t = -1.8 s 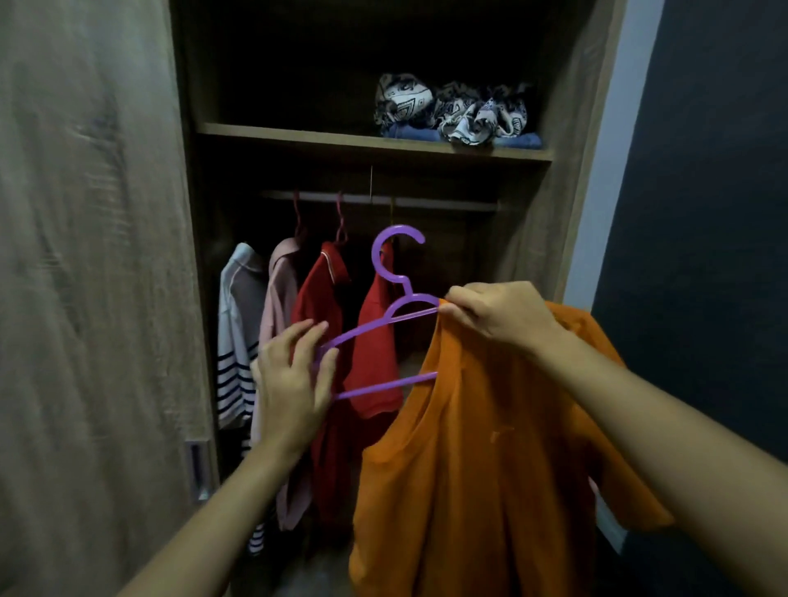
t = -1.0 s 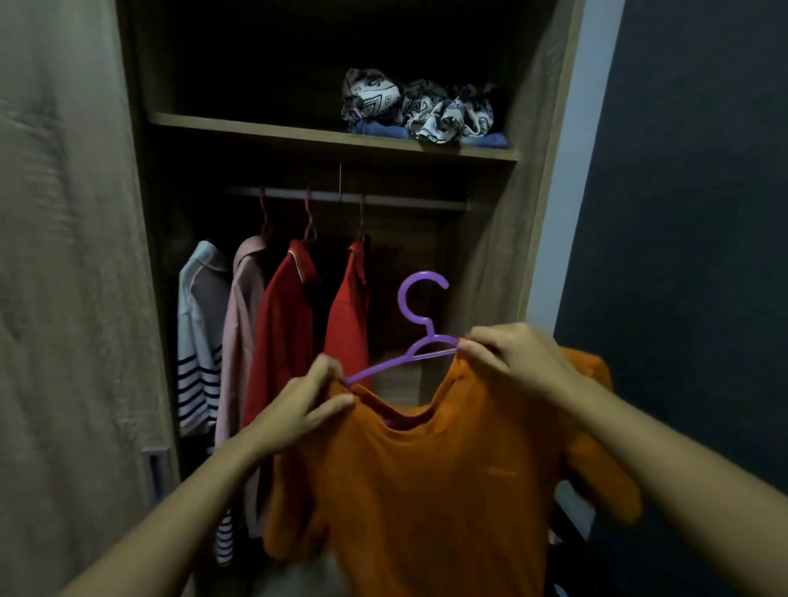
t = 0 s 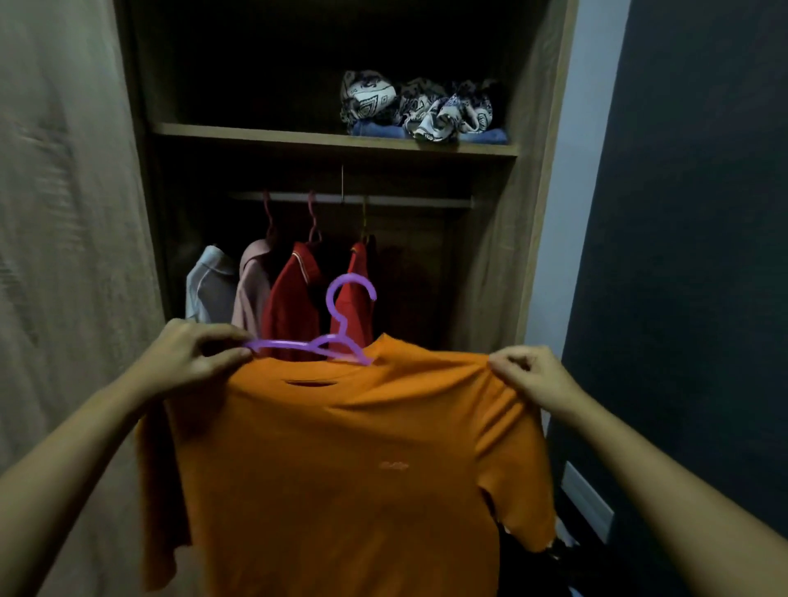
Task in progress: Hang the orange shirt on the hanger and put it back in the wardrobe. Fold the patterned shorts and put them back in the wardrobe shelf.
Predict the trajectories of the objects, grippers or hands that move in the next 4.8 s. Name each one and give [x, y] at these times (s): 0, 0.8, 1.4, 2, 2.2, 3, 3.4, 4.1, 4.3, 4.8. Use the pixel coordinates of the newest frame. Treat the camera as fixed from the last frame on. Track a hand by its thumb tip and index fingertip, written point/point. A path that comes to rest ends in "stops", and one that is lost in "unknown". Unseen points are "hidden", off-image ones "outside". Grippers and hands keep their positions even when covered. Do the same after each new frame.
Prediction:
orange t-shirt: [351, 474] [381, 457] [426, 358] [385, 302] [393, 316] [366, 306] stops
purple plastic hanger: [335, 341] [393, 295] [426, 244] [405, 221] [403, 232] stops
black and white patterned shorts: [416, 107] [416, 107] [416, 107] [416, 107] [416, 107] [408, 104] [408, 28] [428, 338] [437, 353] [425, 339]
left hand: [254, 354]/[270, 330] [330, 312]/[324, 308] [383, 254]/[363, 247] [358, 269]/[351, 233] [358, 272]/[353, 237] [377, 105]/[372, 93] outside [359, 169]/[355, 185] [344, 238]/[329, 245] [353, 323]/[342, 324]
right hand: [489, 357]/[481, 369] [414, 317]/[409, 307] [409, 257]/[414, 268] [399, 222]/[398, 224] [402, 243]/[398, 245] [374, 117]/[399, 72] [378, 57]/[408, 21] [436, 221]/[429, 222] [445, 201]/[437, 206] [448, 161]/[447, 153]

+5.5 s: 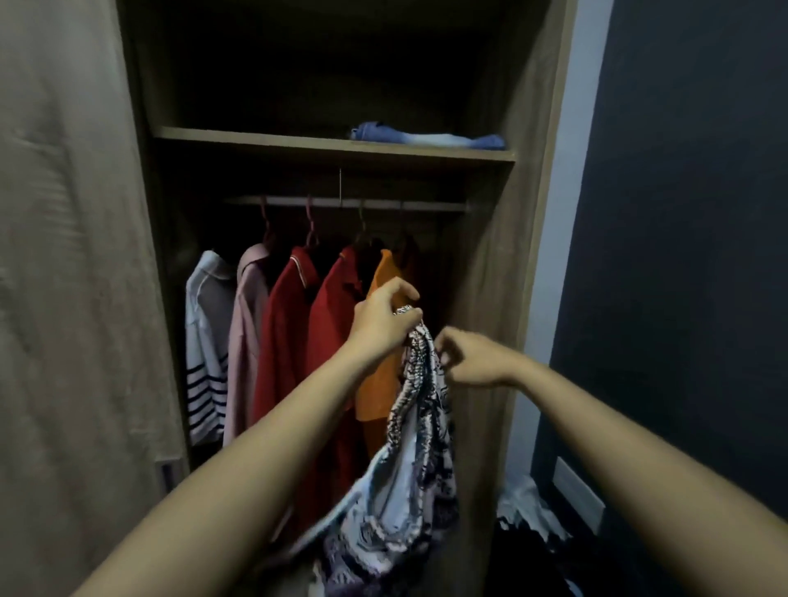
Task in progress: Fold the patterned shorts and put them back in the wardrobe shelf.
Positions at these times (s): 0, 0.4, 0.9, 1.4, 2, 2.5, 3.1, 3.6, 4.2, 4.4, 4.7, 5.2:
black and white patterned shorts: [400, 474] [351, 463] [375, 453] [392, 477] [365, 450] [352, 459] [371, 479] [375, 462] [406, 477] [408, 480] [396, 482] [386, 494]
left hand: [419, 308]/[416, 300] [368, 253]/[363, 262] [261, 341]/[265, 332] [259, 363]/[277, 367] [302, 335]/[297, 319] [270, 324]/[269, 339] [362, 345]/[379, 363] [373, 351]/[392, 337] [385, 358]/[385, 350] [392, 362]/[399, 361] [383, 358]/[378, 348] [379, 440]/[377, 430]
right hand: [440, 381]/[432, 358] [422, 443]/[415, 402] [466, 348]/[458, 342] [451, 341]/[478, 358] [465, 335]/[467, 312] [448, 348]/[444, 341] [388, 350]/[366, 361] [387, 347]/[390, 322] [397, 350]/[413, 353] [403, 354]/[412, 363] [389, 364]/[402, 360] [376, 363]/[385, 353]

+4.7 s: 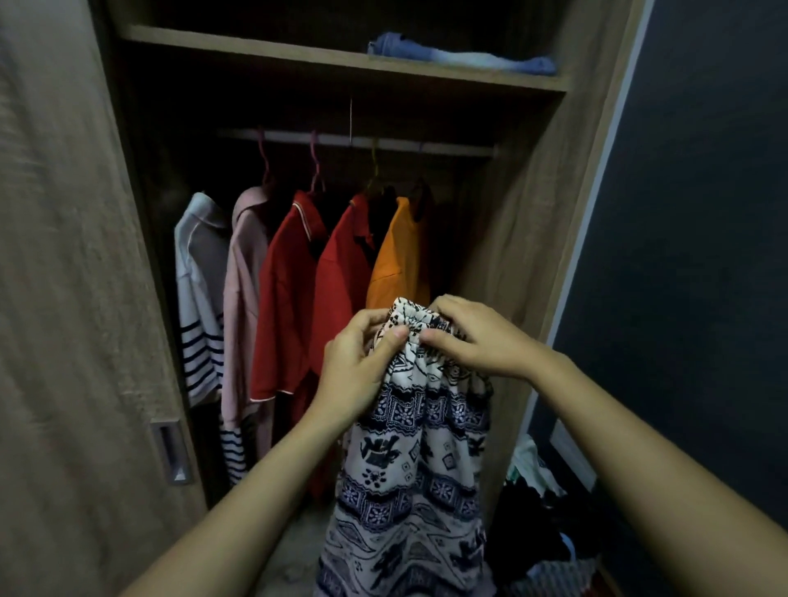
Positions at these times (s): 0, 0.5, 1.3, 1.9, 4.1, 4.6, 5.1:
black and white patterned shorts: [412, 455] [399, 469] [436, 395] [426, 380] [395, 425] [350, 404] [349, 431]
left hand: [407, 325]/[399, 312] [398, 415]/[396, 403] [374, 402]/[377, 381] [377, 484]/[364, 487] [250, 453]/[261, 427] [186, 387]/[186, 391] [189, 375]/[206, 374]
right hand: [414, 332]/[426, 327] [398, 330]/[406, 318] [439, 238]/[455, 227] [450, 204]/[462, 200] [502, 270]/[519, 289] [499, 312]/[485, 332] [508, 326]/[493, 343]

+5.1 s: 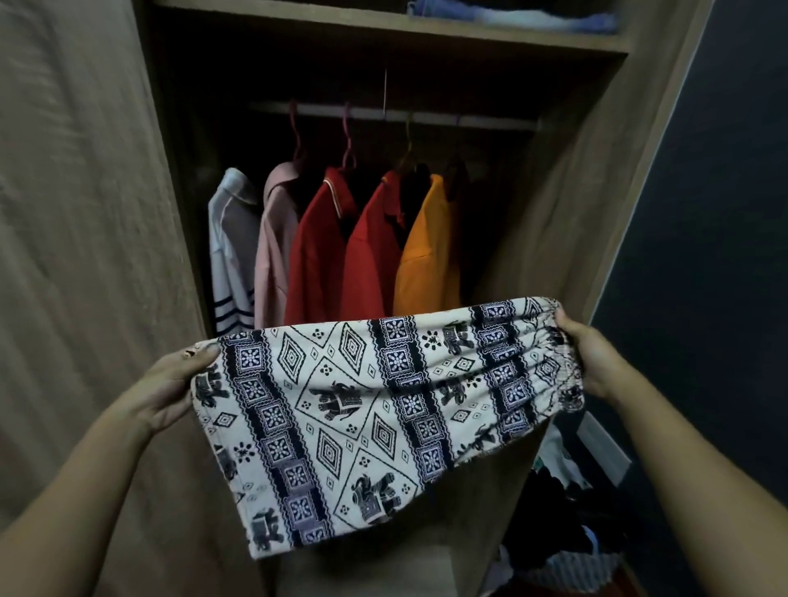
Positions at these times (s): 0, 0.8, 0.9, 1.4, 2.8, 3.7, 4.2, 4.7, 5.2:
black and white patterned shorts: [376, 412] [395, 440] [395, 434] [405, 429] [431, 331] [451, 216] [443, 257] [437, 289] [435, 321]
left hand: [222, 348]/[238, 348] [350, 351]/[353, 355] [387, 340]/[387, 344] [409, 321]/[420, 331] [356, 250]/[370, 229] [364, 199]/[294, 77] unknown
right hand: [546, 313]/[528, 331] [479, 334]/[474, 353] [451, 329]/[448, 347] [427, 320]/[426, 339] [493, 265]/[488, 251] [532, 258]/[549, 193] unknown

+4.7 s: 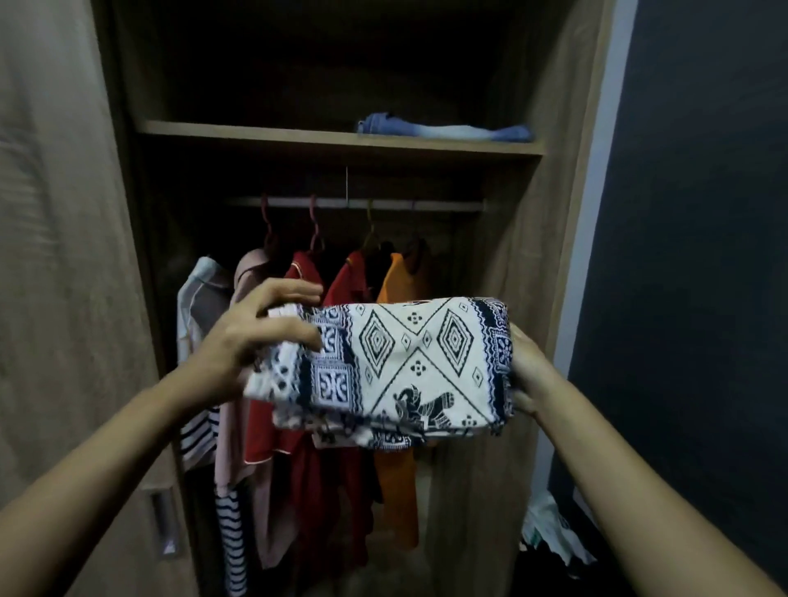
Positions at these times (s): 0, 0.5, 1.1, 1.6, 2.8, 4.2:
black and white patterned shorts: [388, 369] [389, 399] [404, 361] [387, 340] [433, 101] [447, 101]
left hand: [313, 352]/[322, 311] [303, 367]/[347, 361] [294, 433]/[332, 384] [367, 386]/[395, 367] [393, 75]/[382, 70] [338, 294]/[323, 262]
right hand: [458, 326]/[451, 318] [473, 344]/[433, 366] [446, 295]/[445, 273] [413, 253]/[401, 238] [494, 93]/[479, 83] [352, 363]/[352, 340]

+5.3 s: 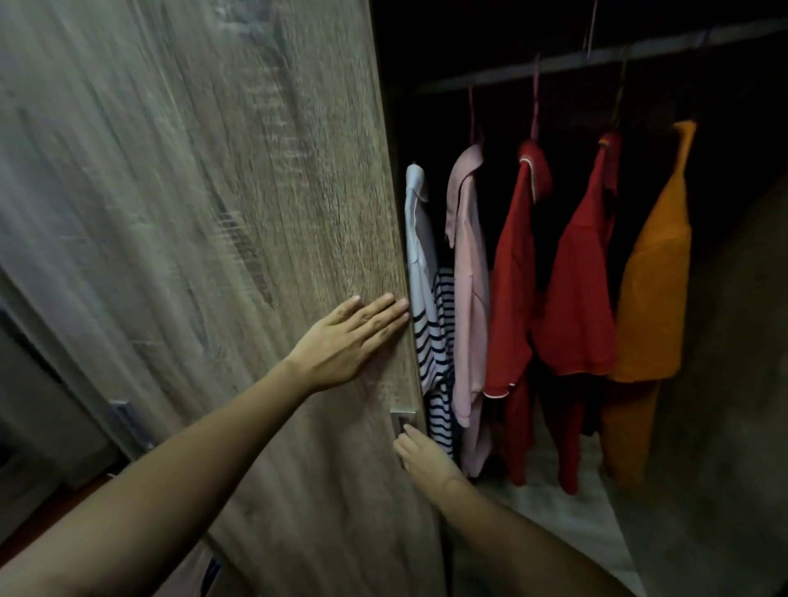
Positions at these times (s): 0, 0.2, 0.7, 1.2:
wooden sliding wardrobe door: [234, 271] [253, 273] [458, 256] [711, 233]
left hand: [375, 341]/[405, 307] [394, 335]/[432, 306] [596, 339]/[636, 300] outside
right hand: [402, 459]/[384, 436] [423, 462]/[407, 442] [591, 481]/[562, 453] [769, 488]/[735, 457]

